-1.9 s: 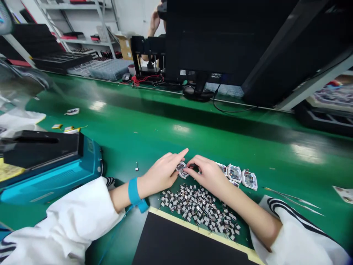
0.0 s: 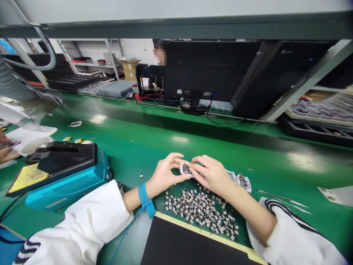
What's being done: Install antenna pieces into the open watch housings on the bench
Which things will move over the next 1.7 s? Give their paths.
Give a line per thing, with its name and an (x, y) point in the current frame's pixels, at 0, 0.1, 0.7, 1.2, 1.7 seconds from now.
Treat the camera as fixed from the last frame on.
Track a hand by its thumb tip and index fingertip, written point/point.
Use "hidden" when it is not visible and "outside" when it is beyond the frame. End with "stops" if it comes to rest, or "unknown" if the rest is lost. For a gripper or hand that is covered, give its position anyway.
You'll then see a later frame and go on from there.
open white watch housing: (186, 170) (188, 174) (192, 164) (179, 144) (179, 144)
open white watch housing: (206, 179) (206, 179) (206, 179) (201, 174) (182, 169)
left hand: (192, 181)/(185, 159) (193, 183)/(187, 160) (195, 171)/(189, 152) (178, 164)/(187, 169) (170, 180)/(178, 185)
right hand: (192, 172)/(188, 168) (192, 171)/(189, 169) (196, 162)/(192, 160) (204, 181)/(196, 172) (187, 174)/(184, 165)

